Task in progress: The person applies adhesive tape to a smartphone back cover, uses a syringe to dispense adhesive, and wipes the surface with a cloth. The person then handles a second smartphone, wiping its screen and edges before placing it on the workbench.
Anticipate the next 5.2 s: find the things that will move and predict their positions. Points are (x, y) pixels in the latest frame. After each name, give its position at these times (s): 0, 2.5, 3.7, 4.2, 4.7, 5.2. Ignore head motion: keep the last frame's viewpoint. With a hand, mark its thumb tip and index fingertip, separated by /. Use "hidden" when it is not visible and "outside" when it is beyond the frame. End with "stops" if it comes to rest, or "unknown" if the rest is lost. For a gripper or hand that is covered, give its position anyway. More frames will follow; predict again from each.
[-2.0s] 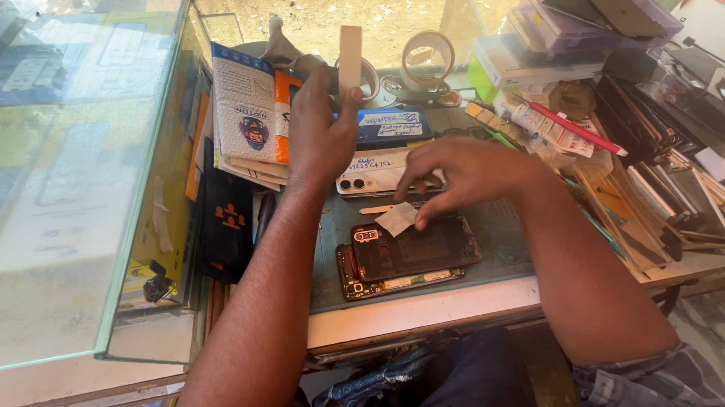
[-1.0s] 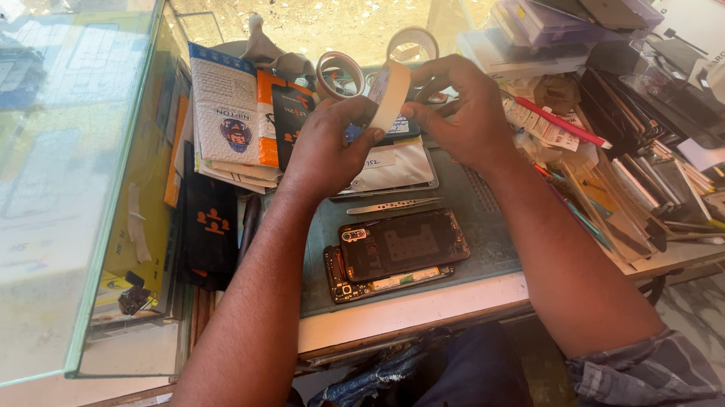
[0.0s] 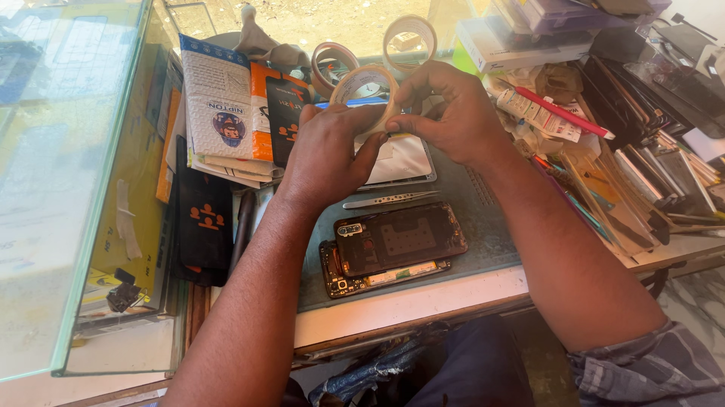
beige masking tape roll: (366, 97) hidden (364, 130) (364, 135) (364, 144) (365, 145)
left hand: (379, 139)/(381, 119) (345, 152)/(337, 136) (398, 165)/(350, 77) (383, 169)/(361, 86) (381, 180)/(370, 96) (380, 181)/(372, 97)
right hand: (391, 125)/(401, 100) (268, 180)/(262, 157) (388, 143)/(391, 101) (389, 153)/(389, 118) (392, 153)/(394, 128) (395, 155)/(402, 145)

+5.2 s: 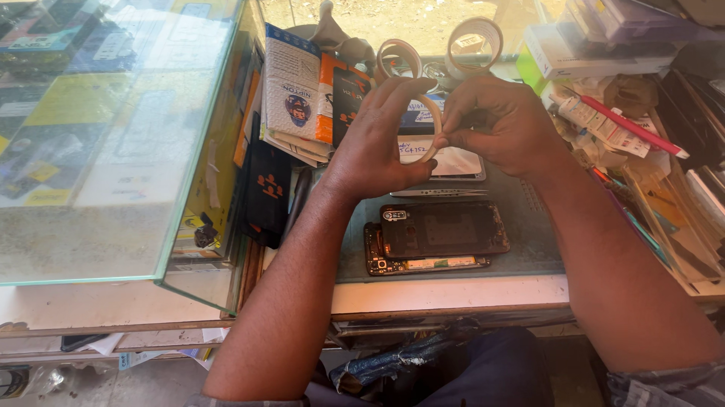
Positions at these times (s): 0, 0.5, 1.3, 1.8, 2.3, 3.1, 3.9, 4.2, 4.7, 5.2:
beige masking tape roll: (416, 129) (419, 125) (423, 129) (418, 133) (416, 131) (408, 109) (394, 112) (394, 110) (389, 102) (400, 115)
short torn strip of masking tape: hidden hidden hidden hidden hidden (434, 123) (421, 117) (419, 115) (432, 110) (440, 40)
left hand: (426, 166)/(430, 83) (429, 162)/(426, 74) (430, 168)/(420, 76) (426, 170)/(421, 127) (426, 168)/(422, 132) (423, 131)/(412, 113) (405, 105)/(400, 110) (404, 104)/(401, 112) (382, 84)/(397, 90) (381, 86)/(396, 113)
right hand: (444, 141)/(452, 131) (450, 138)/(445, 101) (453, 125)/(458, 119) (450, 129)/(451, 122) (451, 133)/(450, 123) (450, 120)/(450, 117) (433, 117)/(443, 111) (432, 114)/(443, 109) (442, 103)/(452, 104) (456, 98)/(460, 54)

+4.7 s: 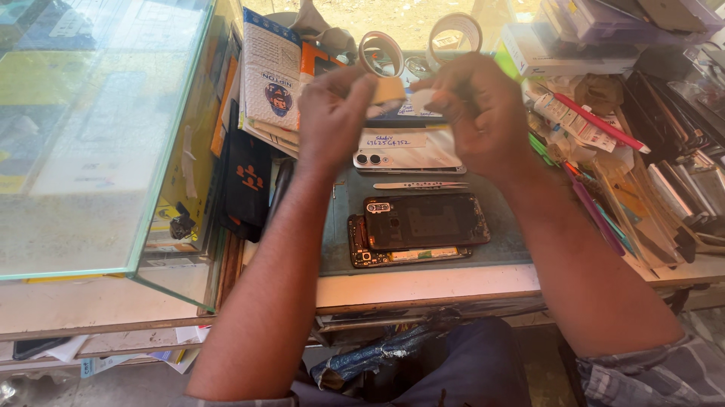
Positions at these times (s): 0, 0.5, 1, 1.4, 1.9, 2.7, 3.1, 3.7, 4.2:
beige masking tape roll: (378, 93) (390, 107) (426, 79) (500, 49) (447, 28) (450, 29) (447, 36) stops
short torn strip of masking tape: (423, 102) (430, 31) hidden hidden hidden hidden hidden hidden hidden
left hand: (371, 74)/(385, 81) (370, 76)/(384, 105) (382, 77)/(380, 60) (398, 129)/(391, 129) (399, 132)/(392, 133) (398, 129)/(393, 127) (390, 136)/(385, 135) (390, 215)/(379, 190) (389, 206)/(385, 190)
right hand: (432, 95)/(442, 96) (445, 90)/(449, 47) (459, 94)/(491, 21) (507, 61)/(539, 19) (451, 56)/(462, 19) (455, 59)/(470, 7) (452, 149)/(448, 102) (439, 189)/(445, 148) (435, 195)/(441, 154)

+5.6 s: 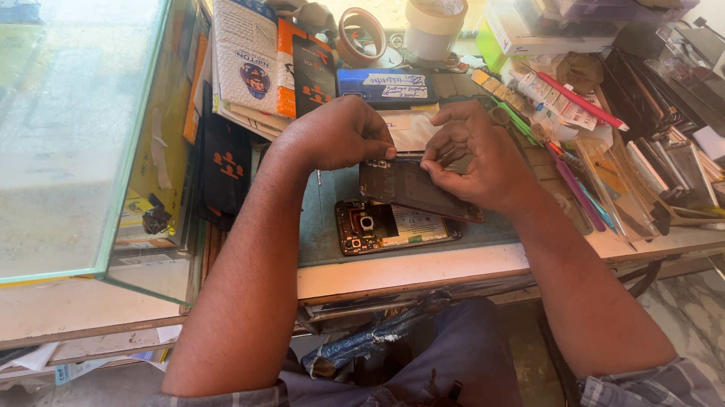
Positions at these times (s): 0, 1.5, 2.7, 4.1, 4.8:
dark smartphone back cover: (419, 190) (418, 194) (417, 193) (438, 117) (423, 110)
short torn strip of masking tape: hidden (403, 114) (416, 106) (508, 58) (473, 92)
left hand: (389, 157)/(387, 149) (394, 156)/(391, 154) (403, 151)/(393, 142) (462, 121)/(456, 101) (452, 105)/(441, 102)
right hand: (426, 168)/(438, 122) (418, 176)/(418, 116) (424, 164)/(428, 108) (469, 115)/(519, 73) (451, 127)/(497, 92)

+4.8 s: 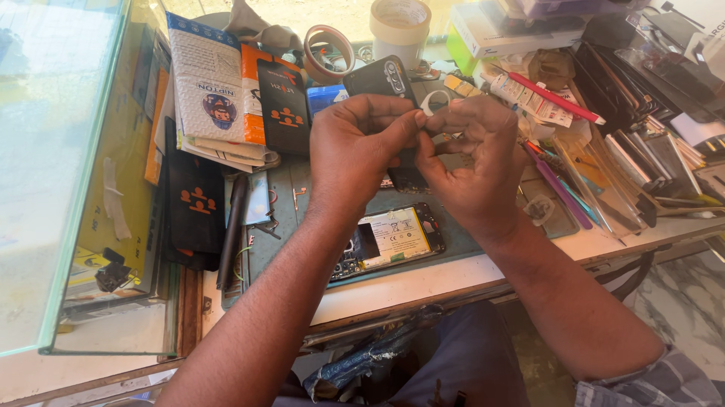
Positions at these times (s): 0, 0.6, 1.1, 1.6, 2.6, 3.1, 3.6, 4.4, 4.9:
dark smartphone back cover: (391, 122) (390, 128) (389, 128) (393, 131) (403, 151) (403, 156) (401, 156) (401, 161) (401, 163)
short torn strip of masking tape: (435, 102) (433, 119) (462, 98) (459, 116) (433, 148) (422, 155) (424, 153) (427, 161) (429, 167)
left hand: (417, 116)/(408, 113) (395, 115)/(391, 114) (394, 116)/(389, 113) (398, 122)/(394, 116) (407, 140)/(408, 132) (412, 146)/(412, 139) (415, 146)/(414, 140) (418, 153)/(418, 147) (419, 161)/(418, 152)
right hand: (420, 138)/(458, 101) (457, 127)/(453, 121) (483, 97)/(478, 104) (459, 119)/(472, 109) (443, 145)/(466, 90) (429, 149)/(456, 90) (430, 145)/(458, 88) (430, 149)/(453, 89) (436, 147)/(452, 89)

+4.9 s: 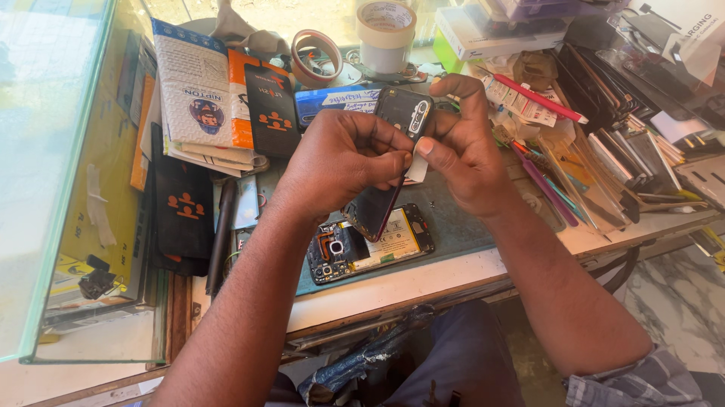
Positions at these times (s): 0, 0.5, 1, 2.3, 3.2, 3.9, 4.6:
dark smartphone back cover: (389, 163) (388, 165) (387, 168) (395, 170) (397, 183) (394, 186) (394, 166)
left hand: (407, 161)/(405, 152) (408, 160)/(408, 151) (412, 157)/(406, 152) (411, 175)/(408, 164) (405, 184)/(407, 168) (399, 185)/(401, 170) (406, 176)/(403, 162)
right hand: (423, 146)/(437, 89) (420, 144)/(425, 93) (420, 145)/(419, 90) (421, 159)/(432, 107) (414, 186)/(433, 109) (400, 197)/(429, 110) (397, 197)/(423, 94)

